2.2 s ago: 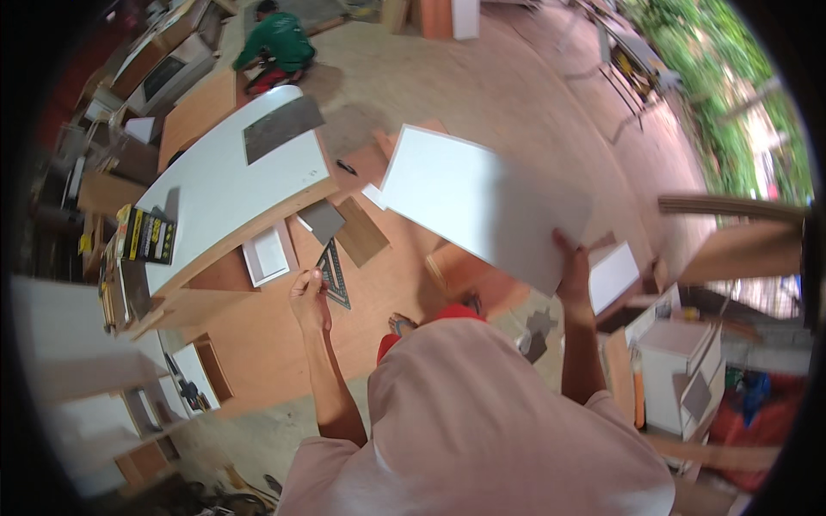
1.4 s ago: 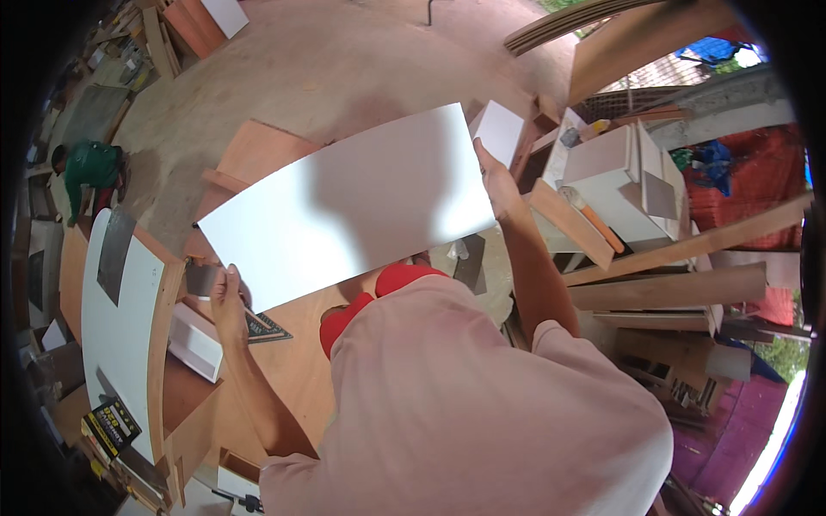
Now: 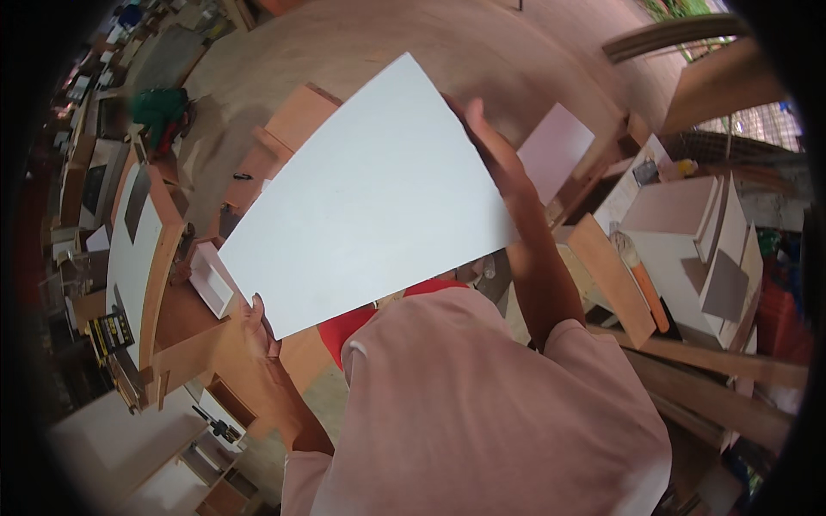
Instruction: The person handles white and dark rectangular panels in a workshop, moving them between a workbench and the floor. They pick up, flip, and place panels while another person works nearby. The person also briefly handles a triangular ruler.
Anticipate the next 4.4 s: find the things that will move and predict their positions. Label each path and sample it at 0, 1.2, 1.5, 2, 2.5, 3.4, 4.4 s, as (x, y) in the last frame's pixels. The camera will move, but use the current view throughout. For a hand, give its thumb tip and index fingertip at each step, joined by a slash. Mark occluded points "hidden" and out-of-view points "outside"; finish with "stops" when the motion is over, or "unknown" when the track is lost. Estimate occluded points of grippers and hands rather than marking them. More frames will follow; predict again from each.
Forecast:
white rectangular laminate sheet: (368, 206) (187, 248) (187, 227) (281, 195) (339, 200) (342, 201) (346, 202)
left hand: (254, 295)/(248, 275) (190, 361)/(180, 355) (187, 364)/(172, 357) (243, 294)/(226, 288) (313, 253)/(296, 244) (327, 261)/(313, 254) (329, 260)/(313, 252)
right hand: (469, 98)/(420, 94) (373, 354)/(349, 351) (379, 364)/(364, 364) (386, 153)/(385, 136) (397, 152)/(398, 142) (401, 157)/(398, 148) (402, 157)/(401, 149)

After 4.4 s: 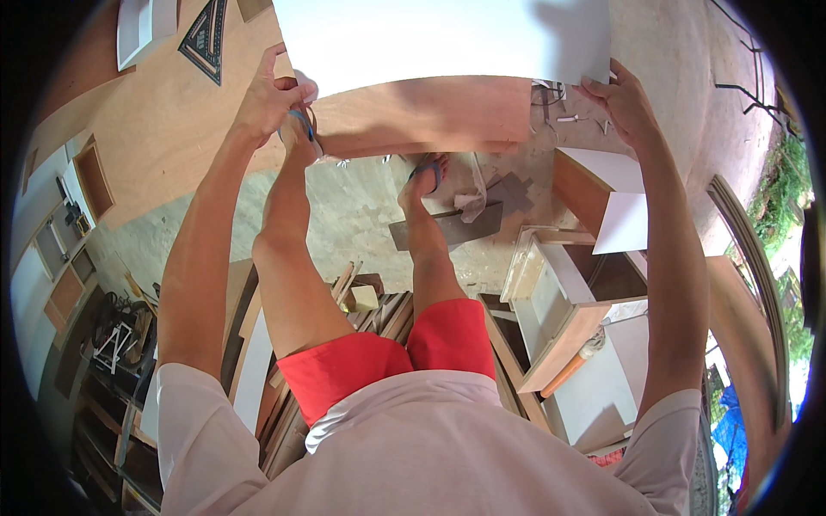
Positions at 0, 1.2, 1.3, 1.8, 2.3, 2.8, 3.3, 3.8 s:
white rectangular laminate sheet: (436, 23) (436, 27) (435, 24) (439, 23) (437, 27) (449, 41) stops
left hand: (312, 85)/(293, 50) (310, 88)/(293, 58) (308, 88)/(291, 59) (304, 92)/(287, 61) (296, 89)/(275, 55) outside outside outside
right hand: (585, 74)/(585, 58) (575, 78)/(579, 61) (573, 78)/(578, 61) (566, 75)/(578, 60) (562, 76)/(574, 59) (561, 89)/(569, 71) (426, 17)/outside outside

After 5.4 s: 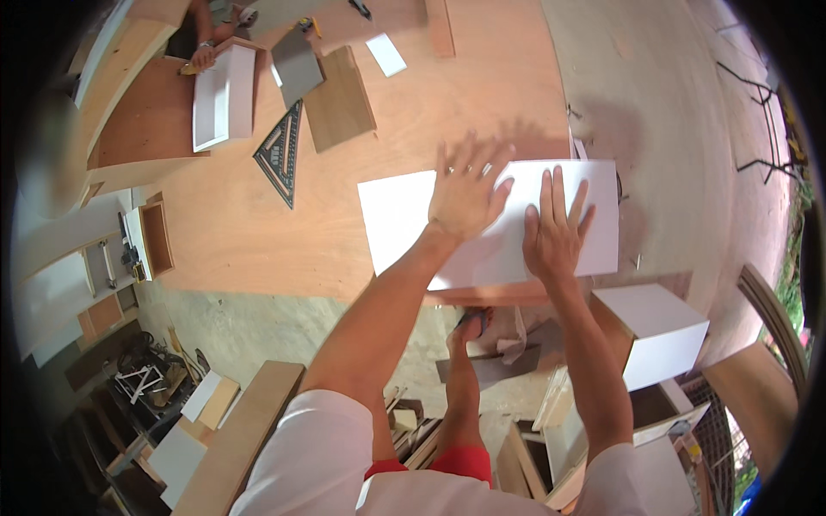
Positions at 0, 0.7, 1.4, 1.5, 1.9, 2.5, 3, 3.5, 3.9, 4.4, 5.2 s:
left hand: (513, 188)/(506, 146) (454, 182)/(438, 148) (462, 185)/(438, 152) (467, 181)/(442, 151) (524, 143)/(499, 171) (448, 160)/(434, 168) (433, 171)/(408, 152) (433, 172)/(413, 145) (414, 160)/(400, 137) (410, 157)/(382, 140) (417, 159)/(394, 143)
right hand: (533, 209)/(547, 175) (532, 184)/(543, 150) (541, 137)/(546, 104) (538, 134)/(546, 100) (536, 147)/(544, 155) (532, 151)/(543, 155) (533, 153)/(543, 153) (532, 154)/(542, 143) (480, 150)/(498, 113) (506, 187)/(555, 160) (541, 221)/(586, 188)

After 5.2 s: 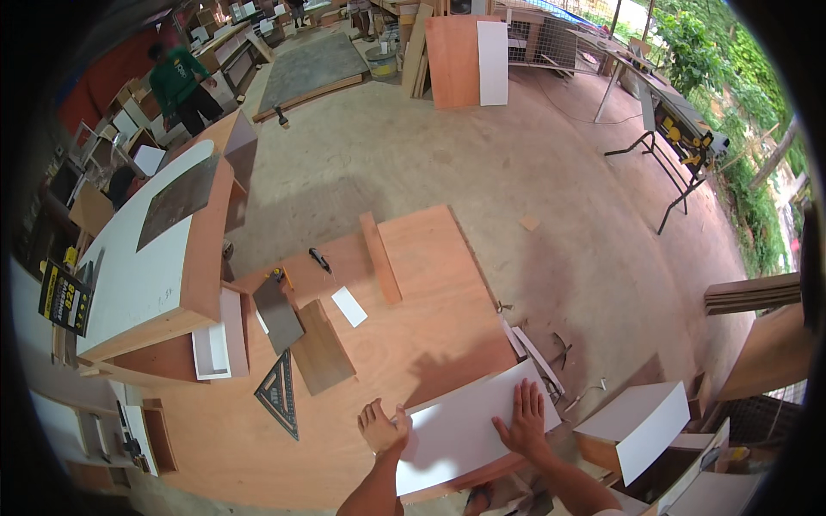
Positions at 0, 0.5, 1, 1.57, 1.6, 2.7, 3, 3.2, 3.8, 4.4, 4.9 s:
left hand: (399, 408)/(380, 400) (402, 409)/(381, 400) (464, 429)/(447, 407) (472, 428)/(461, 410) (472, 427)/(461, 410) (463, 444)/(456, 427) (460, 444)/(452, 426) (432, 446)/(416, 428) (430, 447)/(395, 434) (379, 413)/(358, 417) (446, 392)/(437, 390)
right hand: (496, 422)/(519, 387) (502, 416)/(517, 393) (499, 414)/(513, 394) (486, 421)/(514, 399) (486, 421)/(514, 399) (478, 427)/(507, 408) (478, 423)/(506, 404) (499, 413)/(520, 392) (505, 413)/(525, 387) (506, 369)/(526, 347) (506, 375)/(524, 351)

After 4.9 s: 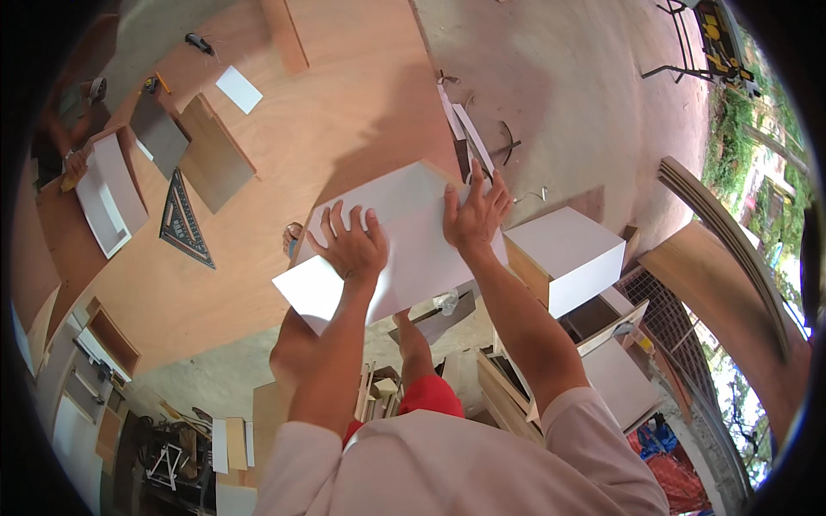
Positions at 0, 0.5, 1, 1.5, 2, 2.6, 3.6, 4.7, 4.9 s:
left hand: (369, 211)/(357, 205) (359, 205)/(350, 217) (389, 259)/(358, 227) (377, 269)/(346, 241) (366, 282)/(317, 258) (325, 376)/(305, 362) (293, 426)/(297, 421) (153, 461)/(157, 453) (130, 431)/(130, 423)
right hand: (451, 190)/(478, 163) (416, 230)/(448, 189) (442, 237)/(472, 201) (452, 243)/(485, 207) (436, 235)/(469, 203) (475, 409)/(478, 404) unknown

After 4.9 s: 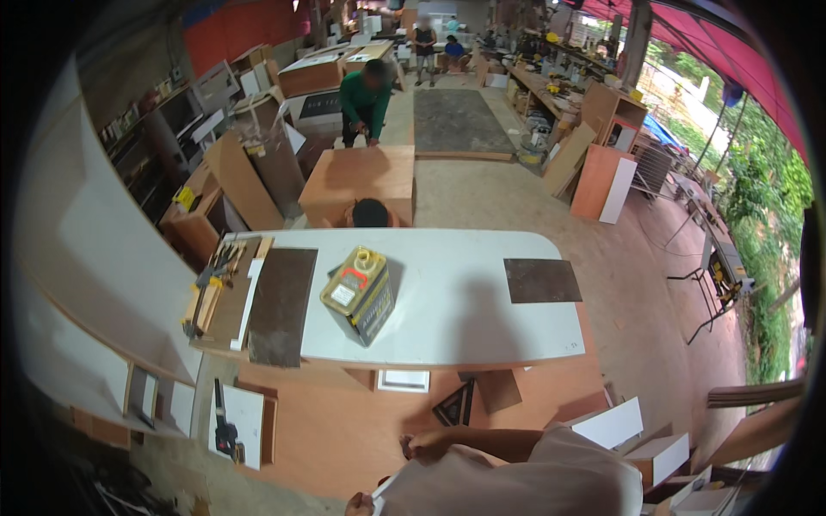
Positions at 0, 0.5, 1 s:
left hand: (366, 495)/(366, 491) (320, 461)/(333, 457) (308, 474)/(323, 474)
right hand: (412, 457)/(412, 456) (373, 459)/(366, 454) (342, 493)/(336, 481)

